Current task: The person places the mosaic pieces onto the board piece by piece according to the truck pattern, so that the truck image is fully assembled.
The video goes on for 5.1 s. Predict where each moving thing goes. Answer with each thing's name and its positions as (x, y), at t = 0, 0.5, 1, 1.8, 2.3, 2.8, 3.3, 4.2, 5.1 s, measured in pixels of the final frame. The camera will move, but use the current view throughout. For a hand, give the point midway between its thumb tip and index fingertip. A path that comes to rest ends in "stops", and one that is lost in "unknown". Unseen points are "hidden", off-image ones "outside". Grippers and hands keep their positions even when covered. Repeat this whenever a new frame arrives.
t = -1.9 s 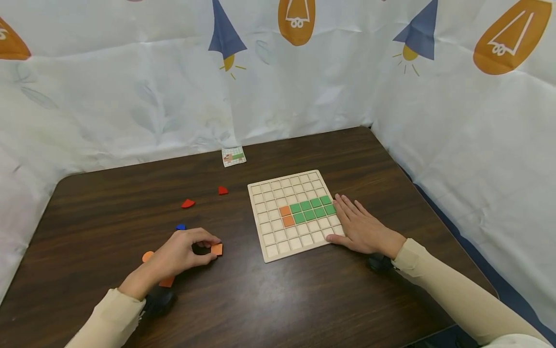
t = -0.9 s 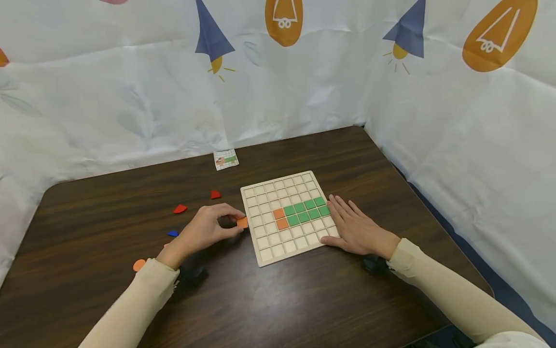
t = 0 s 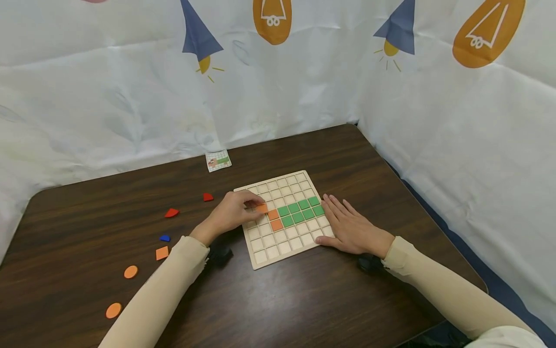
left hand: (255, 211) (259, 206) (262, 206) (262, 206) (256, 205) (227, 206) (199, 208) (158, 220) (163, 212)

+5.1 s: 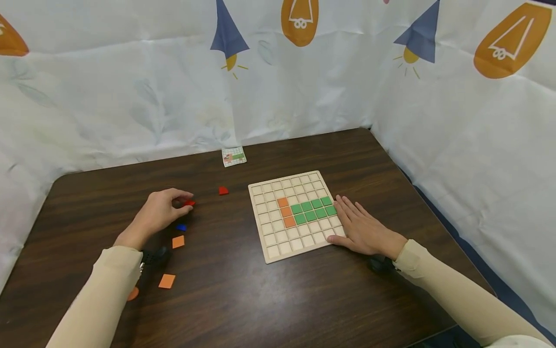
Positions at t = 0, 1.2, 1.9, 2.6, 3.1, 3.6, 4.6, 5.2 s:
red quarter-circle tile: (189, 203) (190, 202) (199, 201) (236, 200) (259, 203) (269, 205) stops
left hand: (181, 204) (183, 203) (193, 201) (231, 202) (255, 207) (266, 210) stops

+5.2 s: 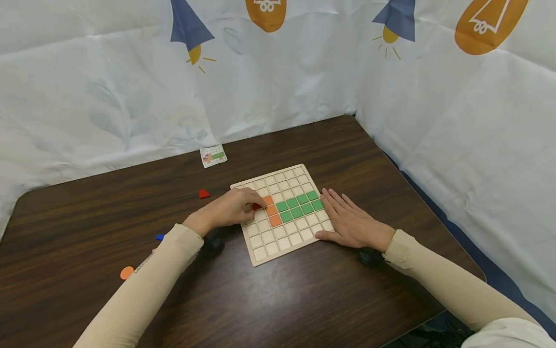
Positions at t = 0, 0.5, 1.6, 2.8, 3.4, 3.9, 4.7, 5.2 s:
red quarter-circle tile: (203, 193) (203, 193) (203, 193) (205, 194) (205, 195) (207, 196) (211, 199) (227, 206)
left hand: (250, 212) (251, 210) (247, 206) (196, 195) (194, 197) (198, 198) (205, 200) (222, 208)

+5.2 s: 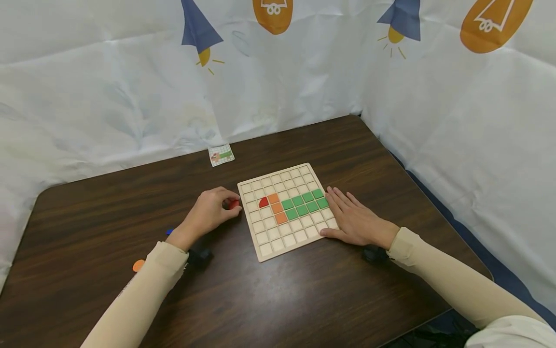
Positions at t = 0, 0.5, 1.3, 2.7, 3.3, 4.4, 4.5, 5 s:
red quarter-circle tile: (235, 203) (248, 209) (254, 212) stops
left hand: (229, 206) (243, 211) (250, 214) (243, 214) (210, 210) (163, 233) stops

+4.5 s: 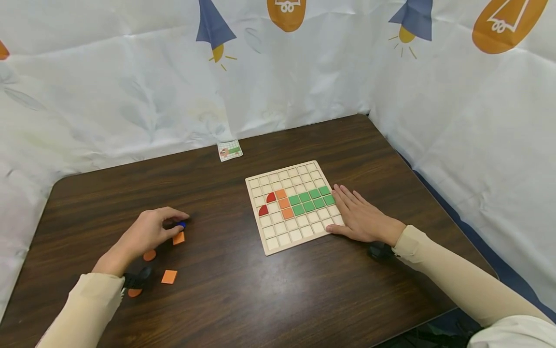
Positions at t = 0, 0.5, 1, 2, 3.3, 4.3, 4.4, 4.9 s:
small blue semicircle tile: (182, 223) (182, 223) (188, 219) (227, 208) (274, 206) stops
left hand: (173, 225) (174, 225) (179, 222) (218, 210) (268, 207) stops

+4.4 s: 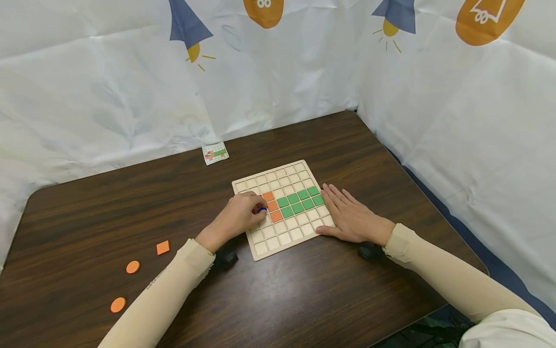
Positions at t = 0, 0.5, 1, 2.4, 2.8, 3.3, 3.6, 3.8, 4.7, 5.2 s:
orange square tile: (162, 247) (162, 247) (162, 247) (162, 247) (162, 247) (163, 245) (173, 238) (180, 234) (227, 216) (253, 216)
left hand: (256, 211) (256, 209) (245, 204) (162, 238) (156, 248) (157, 248) (165, 241) (172, 238) (220, 218) (248, 219)

